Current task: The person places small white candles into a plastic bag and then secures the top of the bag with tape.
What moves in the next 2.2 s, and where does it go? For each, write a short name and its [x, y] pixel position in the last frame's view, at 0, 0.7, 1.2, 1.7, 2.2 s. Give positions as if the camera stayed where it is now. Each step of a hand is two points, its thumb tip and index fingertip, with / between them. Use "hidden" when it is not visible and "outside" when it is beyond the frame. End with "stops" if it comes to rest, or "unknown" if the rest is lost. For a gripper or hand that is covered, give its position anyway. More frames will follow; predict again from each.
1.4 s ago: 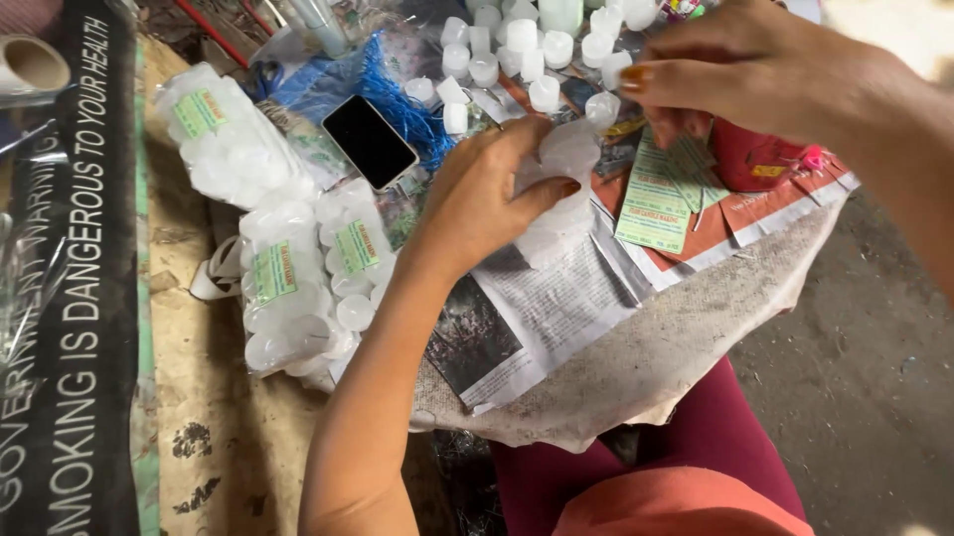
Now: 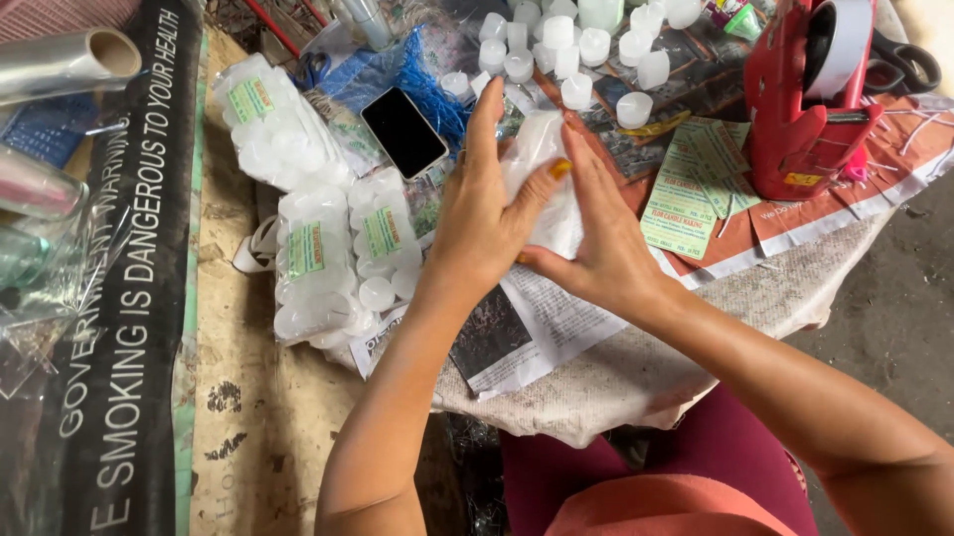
clear plastic bag of white candles: [543, 186] [560, 180] [576, 186] [577, 181] [562, 192]
strip of clear tape: hidden hidden hidden [753, 195] [570, 173]
left hand: [563, 171]/[504, 90] [572, 196]/[536, 155] [598, 194]/[550, 187] [590, 185]/[552, 183] [582, 203]/[541, 189]
right hand: [524, 237]/[570, 125] [907, 75]/[892, 62] [872, 64]/[885, 65] [765, 180]/[761, 185] [580, 168]/[614, 175]

